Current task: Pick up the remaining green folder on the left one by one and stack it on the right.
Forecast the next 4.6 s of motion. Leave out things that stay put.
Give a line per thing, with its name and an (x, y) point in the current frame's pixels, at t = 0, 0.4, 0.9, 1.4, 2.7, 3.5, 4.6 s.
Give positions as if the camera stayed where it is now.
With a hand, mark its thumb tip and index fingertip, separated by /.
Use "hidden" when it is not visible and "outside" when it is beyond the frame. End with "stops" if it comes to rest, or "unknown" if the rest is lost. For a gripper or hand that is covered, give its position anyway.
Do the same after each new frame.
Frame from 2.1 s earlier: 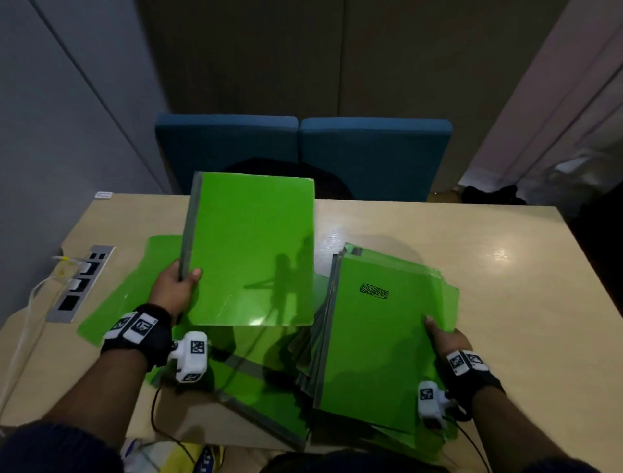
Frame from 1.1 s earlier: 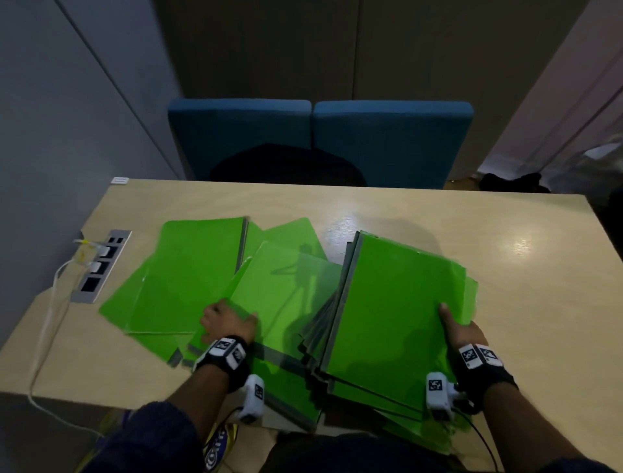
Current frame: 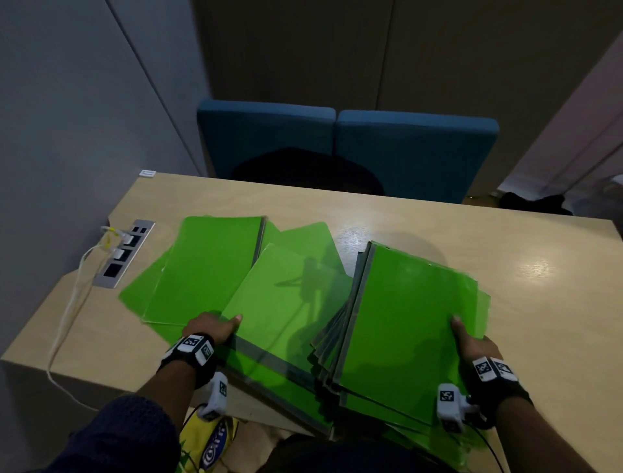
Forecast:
light green folders with grey spines: (285, 310) (277, 301) (243, 187) (365, 284) (426, 345) stops
glossy green folder with grey spine: (206, 268) (206, 268) (206, 268) (206, 268) (206, 268) (236, 251) (271, 319)
left hand: (242, 314)/(212, 317) (226, 291)/(207, 279) (174, 149)/(173, 141) (339, 185)/(332, 177) (275, 320)/(234, 291) (236, 291)/(235, 260) (265, 336)/(239, 358)
right hand: (452, 308)/(463, 336) (450, 318)/(460, 339) (455, 317)/(466, 343) (454, 319)/(458, 340) (470, 325)/(475, 352) (471, 328)/(473, 357) (476, 325)/(484, 360)

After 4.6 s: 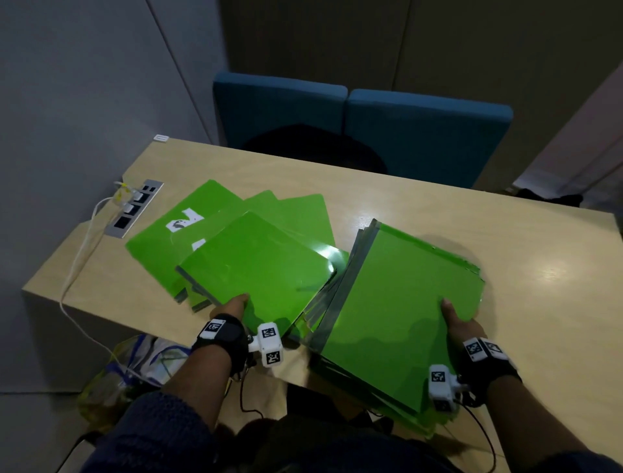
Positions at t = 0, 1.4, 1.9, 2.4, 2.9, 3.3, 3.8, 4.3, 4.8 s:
glossy green folder with grey spine: (256, 271) (391, 296) (391, 296) (391, 296) (391, 296) (391, 296) (391, 296) hidden hidden
green folders labelled SECURITY: (229, 224) (238, 251) (247, 253) (256, 246) (288, 195) (365, 275) (376, 283) (383, 304) (387, 306)
green folder with torn white label: (180, 234) (180, 234) (180, 234) (180, 234) (180, 234) (180, 234) (180, 234) (180, 234) (197, 215)
left hand: (251, 288)/(228, 309) (313, 273)/(301, 249) (285, 284)/(286, 263) (282, 289)/(295, 249) (277, 220)/(308, 190) (315, 312)/(352, 310) (299, 272)/(339, 252) (352, 266)/(343, 230) (253, 255)/(239, 234)
right hand: (446, 293)/(455, 331) (444, 297)/(458, 323) (443, 296)/(456, 323) (443, 296)/(452, 320) (442, 295)/(451, 321) (449, 309)/(448, 329) (455, 286)/(454, 320) (453, 294)/(449, 321) (450, 289)/(452, 324)

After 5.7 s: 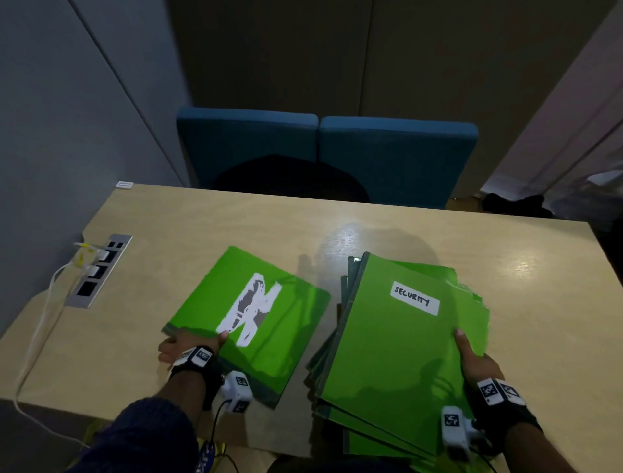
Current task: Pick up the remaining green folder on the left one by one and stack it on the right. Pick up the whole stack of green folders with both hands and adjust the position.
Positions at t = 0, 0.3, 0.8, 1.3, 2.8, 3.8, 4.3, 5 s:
green folder with torn white label: (248, 322) (248, 329) (251, 332) (248, 296) (492, 371) outside hidden outside
stack of green folders: (397, 361) (397, 361) (397, 361) (397, 361) (403, 347) (425, 264) (434, 266) (426, 271)
left hand: (230, 332)/(174, 336) (221, 345)/(197, 324) (210, 337)/(193, 328) (203, 281)/(187, 263) (378, 311)/(356, 304) (388, 278)/(368, 239) (387, 216)/(351, 180) (375, 194)/(391, 209)
right hand: (457, 328)/(461, 365) (457, 327)/(463, 363) (458, 327)/(461, 367) (457, 326)/(459, 365) (443, 341)/(449, 329) (479, 294)/(490, 261) (592, 252)/(523, 232) (557, 231)/(531, 217)

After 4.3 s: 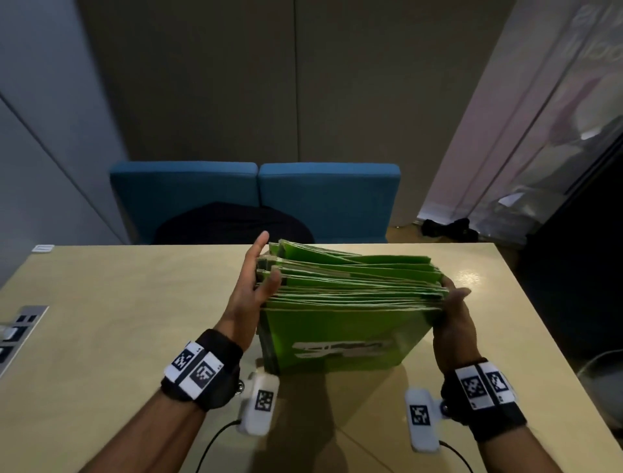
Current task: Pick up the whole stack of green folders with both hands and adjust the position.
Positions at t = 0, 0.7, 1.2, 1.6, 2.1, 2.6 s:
green folder with torn white label: (346, 341) (339, 349) (342, 353) (348, 341) (350, 340) (389, 335)
stack of green folders: (349, 307) (344, 312) (348, 317) (348, 311) (349, 311) (382, 326)
left hand: (287, 271)/(264, 234) (284, 247)/(304, 257) (248, 261)/(292, 261) (248, 288)/(305, 280) (309, 317)/(284, 279) (356, 281)/(334, 276)
right hand: (458, 285)/(419, 267) (439, 265)/(421, 254) (385, 328)/(432, 274) (390, 311)/(409, 280) (396, 319)/(408, 284) (420, 323)/(437, 311)

